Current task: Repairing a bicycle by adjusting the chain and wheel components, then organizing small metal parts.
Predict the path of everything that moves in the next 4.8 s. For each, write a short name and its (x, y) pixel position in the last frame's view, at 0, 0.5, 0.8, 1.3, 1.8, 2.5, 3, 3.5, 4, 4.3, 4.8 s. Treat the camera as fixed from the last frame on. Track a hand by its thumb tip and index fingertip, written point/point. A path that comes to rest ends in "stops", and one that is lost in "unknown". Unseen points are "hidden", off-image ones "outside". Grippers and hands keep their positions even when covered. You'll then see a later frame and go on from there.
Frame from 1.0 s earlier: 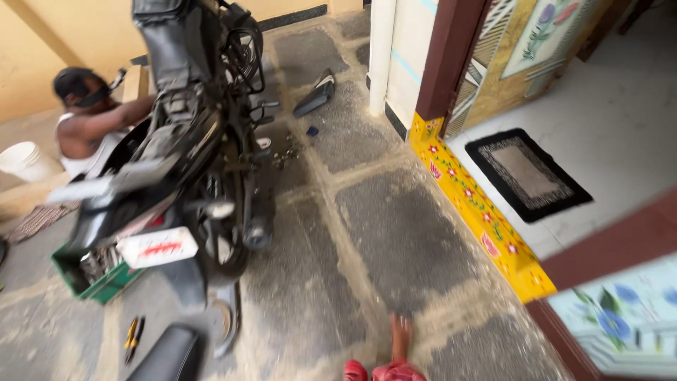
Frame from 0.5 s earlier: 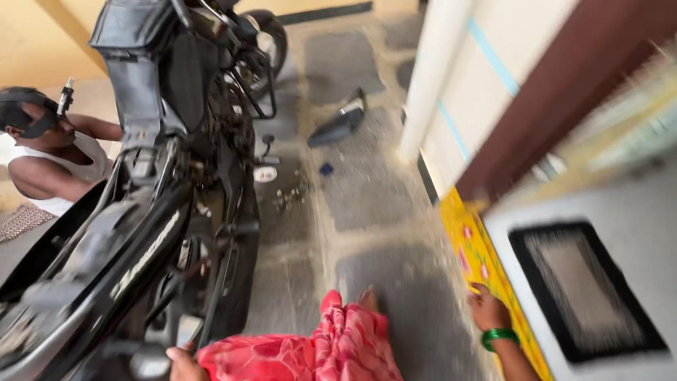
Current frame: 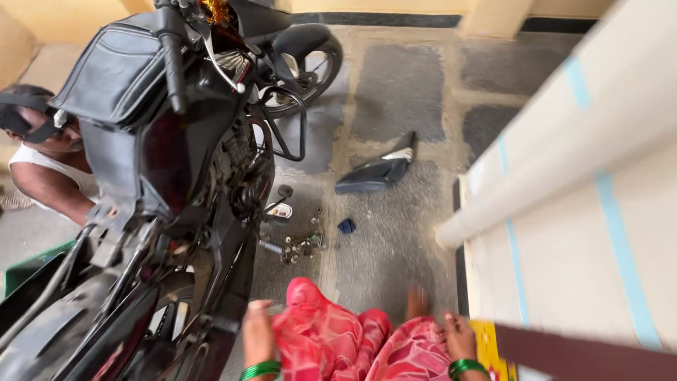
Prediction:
small dark blue cloth: (346, 226) (346, 226) (346, 226) (346, 226) (346, 226) (314, 227) (325, 226) (328, 233) (316, 235) (310, 238) (307, 234)
bunch of small metal parts with a green cap: hidden (296, 282) (296, 282) (296, 282) (327, 280) (343, 276) (343, 294) stops
left hand: (253, 311)/(268, 310) (342, 360)/(335, 356) (336, 336)/(330, 347) (355, 354)/(353, 354) (325, 346)/(321, 348) (287, 316)/(283, 309) (264, 313)/(253, 317) (220, 345)/(220, 352) (212, 340)/(213, 355) (213, 344)/(213, 362) (226, 354)/(227, 368)
right hand: (447, 315)/(442, 315) (383, 263)/(385, 265) (349, 257)/(351, 256) (317, 265)/(314, 263) (337, 290)/(330, 289) (346, 267)/(339, 260) (347, 265)/(335, 258) (349, 268)/(336, 263) (345, 266)/(334, 261) stops

